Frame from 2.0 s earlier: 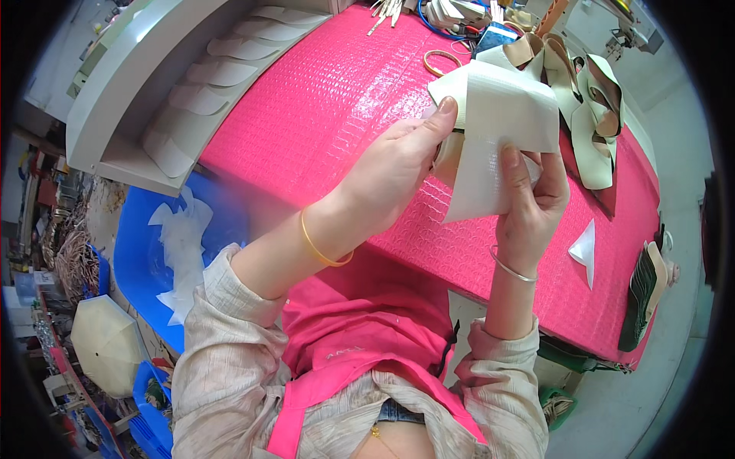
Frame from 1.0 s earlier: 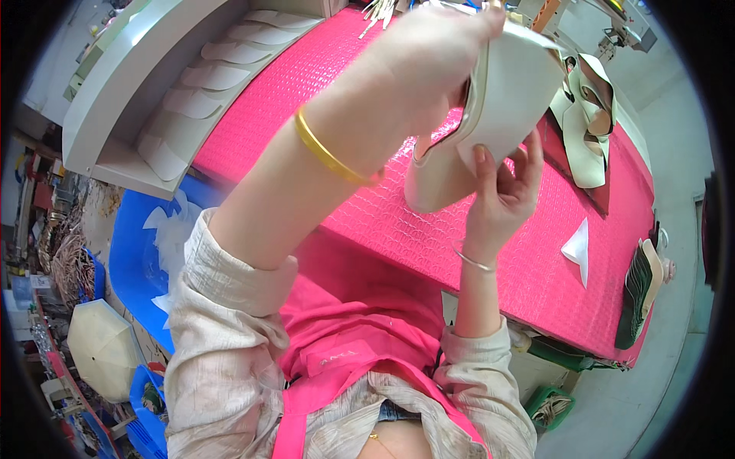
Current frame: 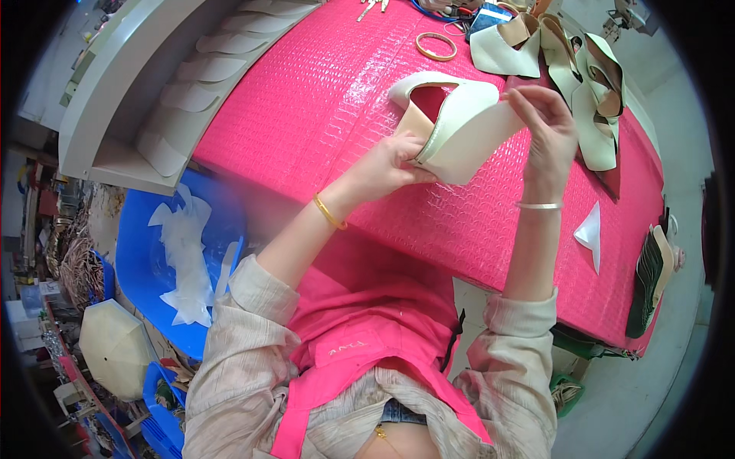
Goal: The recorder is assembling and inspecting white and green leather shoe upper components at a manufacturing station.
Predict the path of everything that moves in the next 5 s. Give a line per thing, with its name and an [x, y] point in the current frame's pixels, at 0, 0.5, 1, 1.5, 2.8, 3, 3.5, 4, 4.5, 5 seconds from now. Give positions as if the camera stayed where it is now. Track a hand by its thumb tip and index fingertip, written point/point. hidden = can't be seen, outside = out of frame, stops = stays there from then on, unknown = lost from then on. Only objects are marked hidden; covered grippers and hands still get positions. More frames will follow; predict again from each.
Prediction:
white and green leather shoe upper with tan lining: [450, 109] [436, 127] [462, 130] [461, 150] [423, 102] [423, 91] [438, 84] [419, 104] [388, 68] [424, 149]
white stiffener sheet: [471, 147] [444, 174] [445, 202] [458, 185] [410, 102] [416, 96] [460, 88] [428, 122] [345, 83] hidden
left hand: [434, 183]/[443, 167] [437, 177]/[436, 177] [450, 196]/[452, 150] [439, 207]/[448, 201] [361, 58]/[389, 76] [371, 51]/[392, 75] [445, 122]/[429, 114] [423, 165]/[428, 149] [364, 101]/[322, 90] [402, 112]/[416, 123]
right hand: [511, 93]/[519, 85] [461, 121]/[470, 114] [446, 174]/[451, 150] [500, 117]/[485, 120] [446, 144]/[429, 141] [412, 130]/[400, 130] [497, 104]/[452, 107] [453, 131]/[440, 112] [366, 147]/[362, 118] [441, 56]/[432, 57]

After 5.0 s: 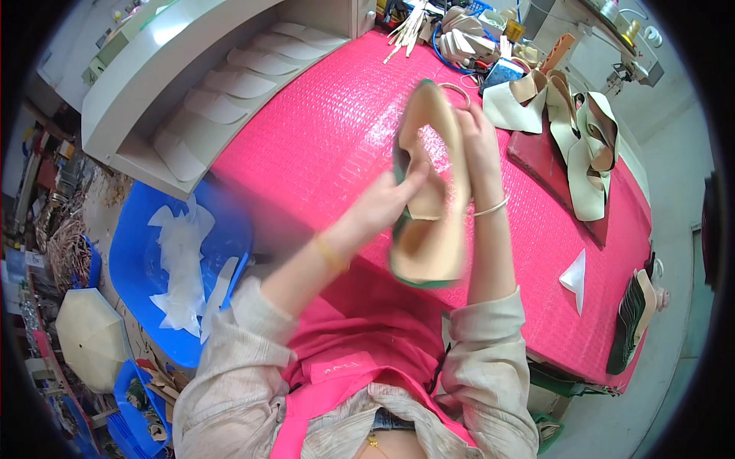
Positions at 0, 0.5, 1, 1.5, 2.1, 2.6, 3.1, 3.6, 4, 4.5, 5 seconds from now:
white and green leather shoe upper with tan lining: [434, 195] [464, 173] [513, 243] [497, 179] [459, 122] [433, 214] [392, 218] [410, 211] [454, 159] [402, 189] [400, 188]
left hand: [422, 161]/[429, 170] [414, 78]/[477, 97] [418, 48]/[503, 106] [484, 108]/[507, 133] outside/[446, 14] [414, 218]/[440, 216] [400, 301]/[399, 271] [416, 256]/[425, 249] [436, 187]/[437, 183] [418, 237]/[411, 235] [419, 231]/[408, 221]
right hand: [459, 113]/[450, 112] [453, 141]/[481, 116] [586, 149]/[576, 143] [516, 140]/[512, 149] [525, 163]/[515, 140] [457, 183]/[459, 198] [432, 227]/[421, 207] [478, 247]/[473, 239] [491, 185]/[482, 172] [454, 236]/[452, 236] [441, 231]/[450, 222]

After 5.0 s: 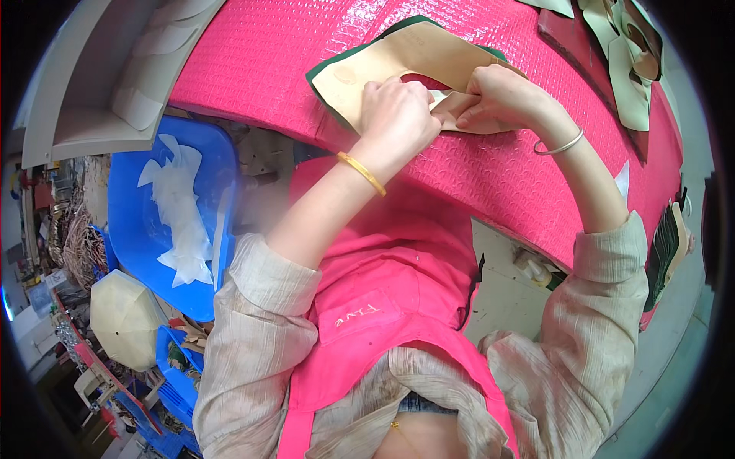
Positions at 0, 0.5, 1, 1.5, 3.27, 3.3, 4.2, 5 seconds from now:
white and green leather shoe upper with tan lining: [408, 67] [401, 82] [411, 79] [428, 74] [493, 78] [491, 78] [542, 66] [510, 96]
left hand: [440, 119]/[424, 108] [441, 158]/[449, 133] [472, 152]/[482, 126] [490, 151]/[496, 128] [486, 159]/[489, 137] [487, 159]/[488, 137] [507, 130]/[503, 128] [479, 161]/[492, 143]
right hand: [470, 119]/[479, 107] [462, 118]/[469, 108] [486, 116]/[491, 108] [511, 114]/[511, 105] [504, 111]/[505, 93] [504, 110]/[504, 93] [541, 123]/[530, 112] [506, 129]/[503, 111]

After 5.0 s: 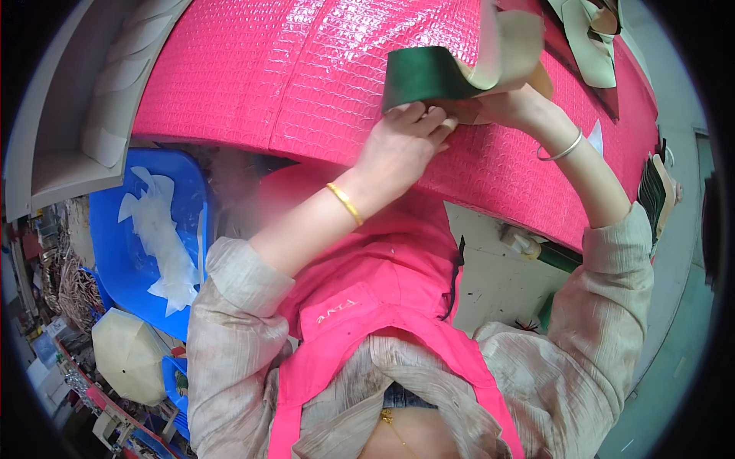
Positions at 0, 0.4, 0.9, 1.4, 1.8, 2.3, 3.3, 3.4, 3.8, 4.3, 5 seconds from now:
white and green leather shoe upper with tan lining: [459, 75] [454, 81] [449, 91] [458, 79] [462, 83] [470, 85] [474, 106] [485, 98] [490, 80] [493, 103] [517, 110]
left hand: [437, 145]/[447, 124] [410, 165]/[419, 146] [430, 170]/[439, 139] [457, 164]/[464, 131] [474, 162]/[479, 133] [482, 157]/[488, 129] [393, 152]/[407, 122] [379, 129]/[391, 101] [395, 123]/[395, 112] [451, 202]/[458, 176] [485, 202]/[502, 172]
right hand: [461, 108]/[455, 91] [470, 121]/[455, 101] [458, 129]/[444, 111] [471, 119]/[468, 107] [493, 120]/[491, 109] [497, 121]/[508, 111] [440, 157]/[436, 119] [424, 153]/[426, 106] [433, 133]/[419, 107] [539, 181]/[542, 177] [533, 206]/[528, 181]

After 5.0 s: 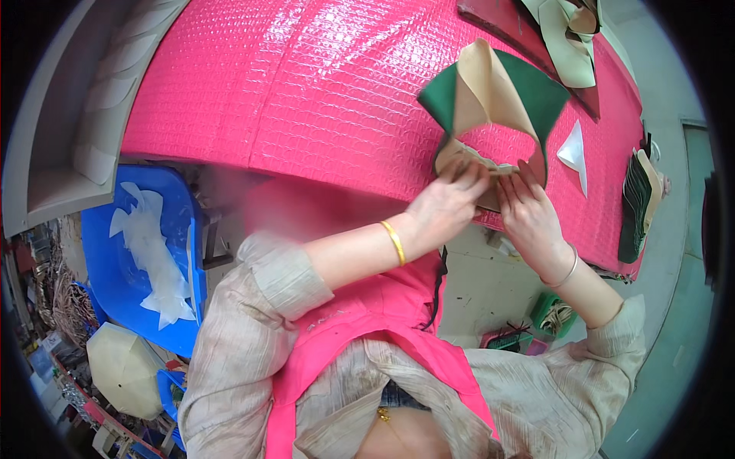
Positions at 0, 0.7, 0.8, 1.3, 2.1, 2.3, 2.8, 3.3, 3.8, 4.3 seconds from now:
white and green leather shoe upper with tan lining: [494, 115] [485, 123] [483, 118] [494, 127] [454, 127] [433, 116] [438, 117] [435, 114] [475, 120] [426, 80]
left hand: [464, 207]/[480, 177] [482, 218]/[493, 185] [472, 218]/[488, 188] [484, 208]/[496, 186] [430, 188]/[441, 162] [420, 192]/[432, 166] [421, 187]/[430, 168] [447, 203]/[453, 171] [481, 204]/[486, 171] [409, 151]/[409, 117]
right hand: [512, 209]/[507, 185] [517, 209]/[517, 191] [519, 208]/[518, 191] [527, 199]/[526, 187] [496, 212]/[489, 172] [462, 210]/[450, 167] [487, 187]/[474, 144] [487, 184]/[476, 154] [516, 210]/[516, 188] [497, 77]/[503, 43]

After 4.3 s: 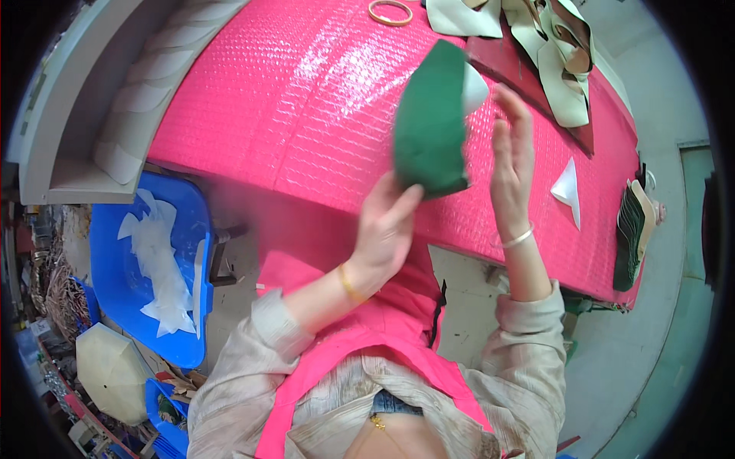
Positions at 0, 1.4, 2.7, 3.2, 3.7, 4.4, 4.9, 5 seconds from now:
white and green leather shoe upper with tan lining: [434, 124] [404, 179] [398, 188] [400, 193] [399, 191] [408, 190] [416, 184] [416, 181]
left hand: [417, 185]/[418, 156] [344, 183]/[348, 171] [376, 214]/[373, 183] [384, 199]/[379, 169] [378, 195]/[377, 163] [394, 174]/[392, 147] [398, 167]/[401, 144] [400, 163]/[401, 138]
right hand: [494, 122]/[500, 92] [463, 164]/[454, 155] [378, 153]/[373, 141] [379, 147]/[372, 130] [391, 137]/[392, 129] [409, 136]/[414, 119] [413, 129]/[418, 118] [423, 129]/[436, 120]

